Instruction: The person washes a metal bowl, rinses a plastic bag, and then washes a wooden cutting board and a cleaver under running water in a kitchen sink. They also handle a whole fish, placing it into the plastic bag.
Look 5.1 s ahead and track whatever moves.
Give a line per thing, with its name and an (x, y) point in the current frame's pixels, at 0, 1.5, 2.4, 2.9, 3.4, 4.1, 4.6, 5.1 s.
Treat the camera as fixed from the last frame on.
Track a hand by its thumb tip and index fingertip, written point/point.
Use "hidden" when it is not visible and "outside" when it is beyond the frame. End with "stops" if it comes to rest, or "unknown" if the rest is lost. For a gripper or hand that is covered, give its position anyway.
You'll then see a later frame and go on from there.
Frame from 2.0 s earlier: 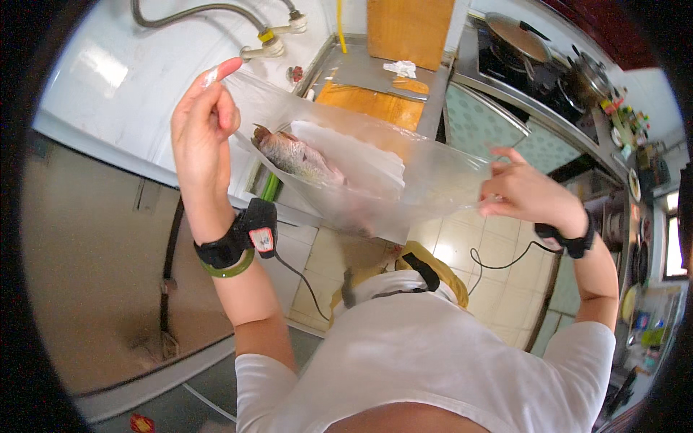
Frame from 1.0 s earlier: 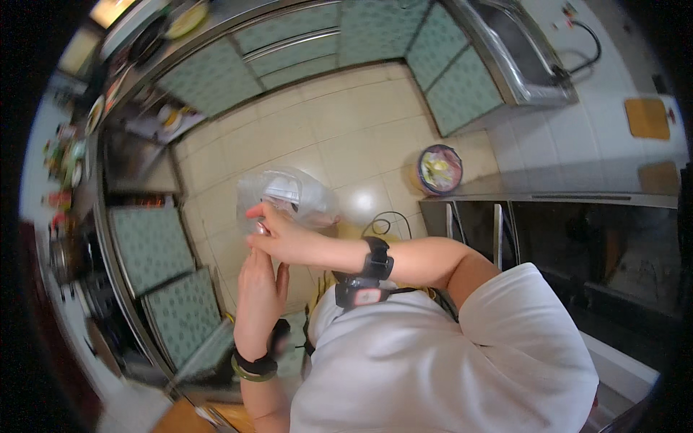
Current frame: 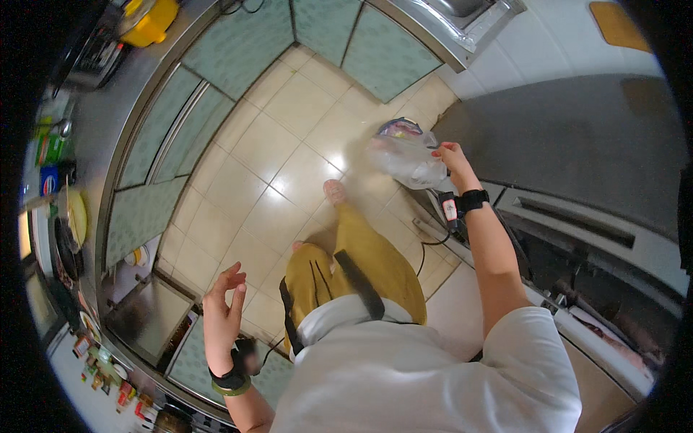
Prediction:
clear plastic bag with fish: (407, 159) (401, 132) stops
left hand: (241, 284)/(238, 265) (245, 311)/(225, 297) (389, 417)/(385, 417) (387, 428)/(389, 426) (396, 425)/(398, 421) (388, 424)/(392, 419) (389, 424)/(393, 420) outside
right hand: (437, 148)/(442, 145) (361, 140)/(358, 137) (293, 412)/(292, 415) outside outside outside outside outside

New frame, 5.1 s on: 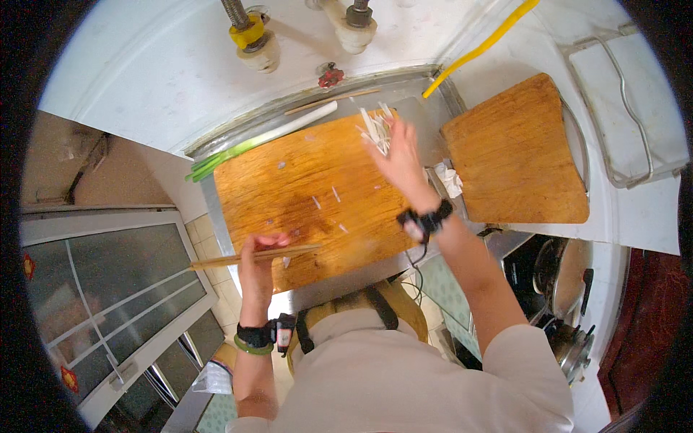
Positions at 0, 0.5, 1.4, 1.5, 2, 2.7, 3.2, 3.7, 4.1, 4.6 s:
pair of wooden chopsticks: (256, 257) (239, 276) (242, 263) (257, 257) (352, 314) outside (489, 428) (486, 431) outside outside
bunch of white scallion strips: (377, 129) (387, 114) (441, 177) (447, 207) (445, 395) outside outside outside outside outside
left hand: (248, 238)/(270, 244) (230, 258)/(246, 261) (232, 241)/(248, 245) (244, 235)/(261, 243) (366, 304)/(362, 308) (460, 431)/(449, 432) (491, 426)/(482, 428) (488, 430)/(481, 430) outside outside
right hand: (363, 144)/(384, 121) (380, 118)/(392, 109) (450, 169)/(440, 170) (454, 190)/(442, 191) (459, 393)/(454, 390) outside outside outside outside outside

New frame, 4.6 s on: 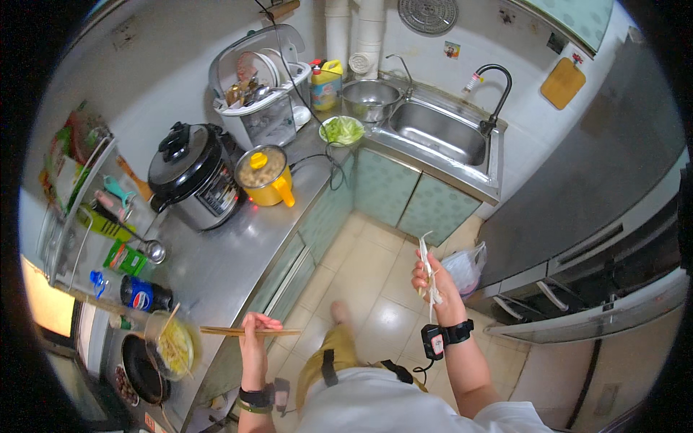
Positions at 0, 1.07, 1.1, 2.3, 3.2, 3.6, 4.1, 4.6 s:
pair of wooden chopsticks: (250, 331) (288, 297) (288, 296) outside outside (549, 366) stops
bunch of white scallion strips: (429, 273) (330, 161) (329, 160) hidden hidden hidden hidden hidden
left hand: (249, 314)/(267, 320) (276, 224)/(293, 224) (276, 222)/(293, 222) outside unknown
right hand: (431, 251)/(418, 253) (332, 135)/(331, 124) (335, 131)/(333, 121) outside unknown

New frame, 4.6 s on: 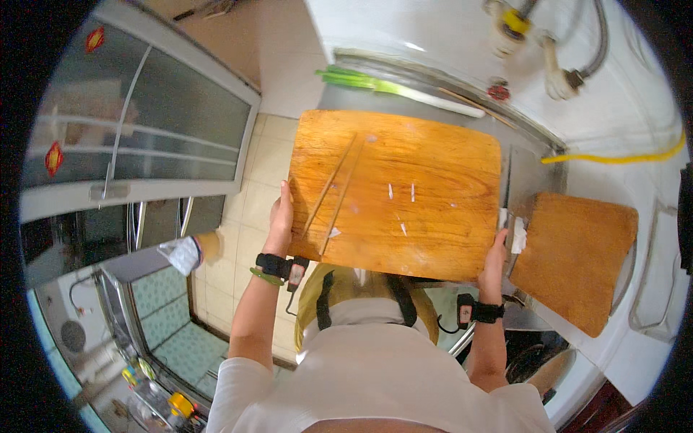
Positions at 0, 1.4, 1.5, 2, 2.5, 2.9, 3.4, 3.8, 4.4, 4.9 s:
pair of wooden chopsticks: (337, 193) (337, 193) (337, 193) (337, 193) (337, 193) (337, 193) (337, 193) (337, 193) (189, 211) (194, 212)
large rectangular wooden cutting board: (394, 195) (216, 228) (200, 232) (158, 234) (153, 235) (159, 234) (156, 236) (143, 236) (141, 220) (128, 217)
gray scrubbing cloth: hidden hidden hidden hidden hidden (158, 190) (149, 185) (143, 206) (143, 187) (147, 187)
left hand: (282, 180)/(297, 193) (244, 324)/(251, 300) (232, 322)/(238, 301) (187, 293)/(196, 284) (174, 284)/(184, 279) (172, 286)/(185, 284) (172, 286)/(180, 280) (158, 270)/(167, 263) (151, 222)/(159, 222) (136, 228)/(145, 230)
right hand: (505, 229)/(486, 231) (221, 135)/(237, 145) (192, 145)/(211, 152) (138, 169)/(158, 167) (139, 182)/(154, 182) (164, 187)/(163, 193) (151, 182)/(153, 178) (148, 203)/(142, 207) (148, 205)/(148, 196) (151, 210)/(153, 202)

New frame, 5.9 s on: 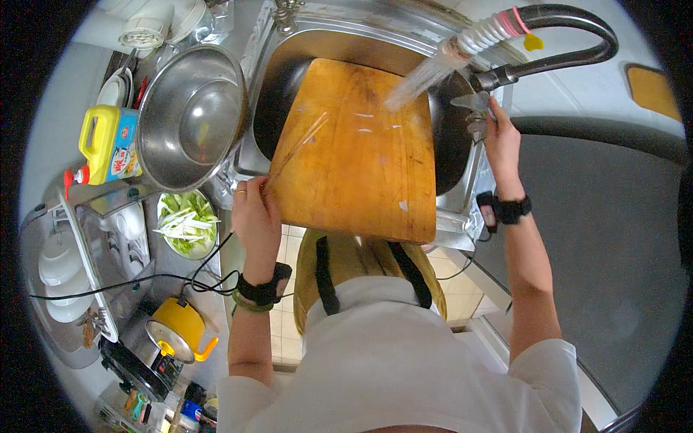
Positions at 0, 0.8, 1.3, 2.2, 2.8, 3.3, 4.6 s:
pair of wooden chopsticks: (297, 152) (292, 184) (299, 188) (302, 181) (301, 177) (294, 184) (279, 174)
gray scrubbing cloth: (475, 111) (375, 153) (383, 144) (410, 121) (407, 123) (409, 124) (386, 139)
left hand: (269, 194)/(264, 181) (270, 199)/(265, 185) (270, 200)/(267, 188) (273, 197)/(267, 186) (272, 197)/(270, 183) (270, 199)/(268, 188) (253, 207)/(249, 189)
right hand: (490, 117)/(491, 98) (379, 179)/(361, 155) (391, 170)/(375, 144) (400, 123)/(391, 113) (395, 136)/(388, 121) (397, 137)/(392, 112) (386, 176)/(378, 145)

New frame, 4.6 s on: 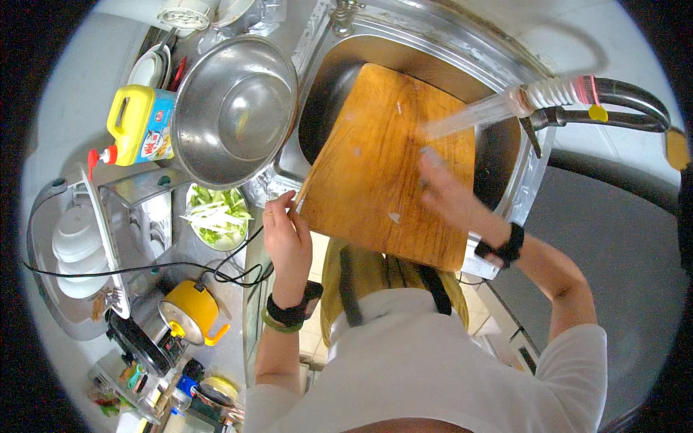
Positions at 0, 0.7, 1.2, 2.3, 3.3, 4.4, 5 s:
pair of wooden chopsticks: (316, 173) (328, 180) (307, 183) (344, 182) (350, 169) hidden hidden
large rectangular wooden cutting board: (392, 168) (399, 166) (404, 162) (405, 167) (412, 166) (409, 172) (409, 172)
gray scrubbing cloth: (432, 161) (387, 176) (426, 127) (448, 132) (445, 172) (445, 153) (445, 153)
left hand: (292, 212)/(291, 193) (292, 224)/(292, 208) (278, 228)/(276, 212) (306, 226)/(306, 210) (323, 218)/(322, 199) (404, 160)/(404, 141) (415, 103)/(432, 104)
right hand: (426, 198)/(423, 165) (377, 210)/(373, 174) (399, 135)/(411, 127) (439, 147)/(437, 125) (449, 198)/(427, 183) (465, 107)/(456, 102) (463, 116)/(452, 110)

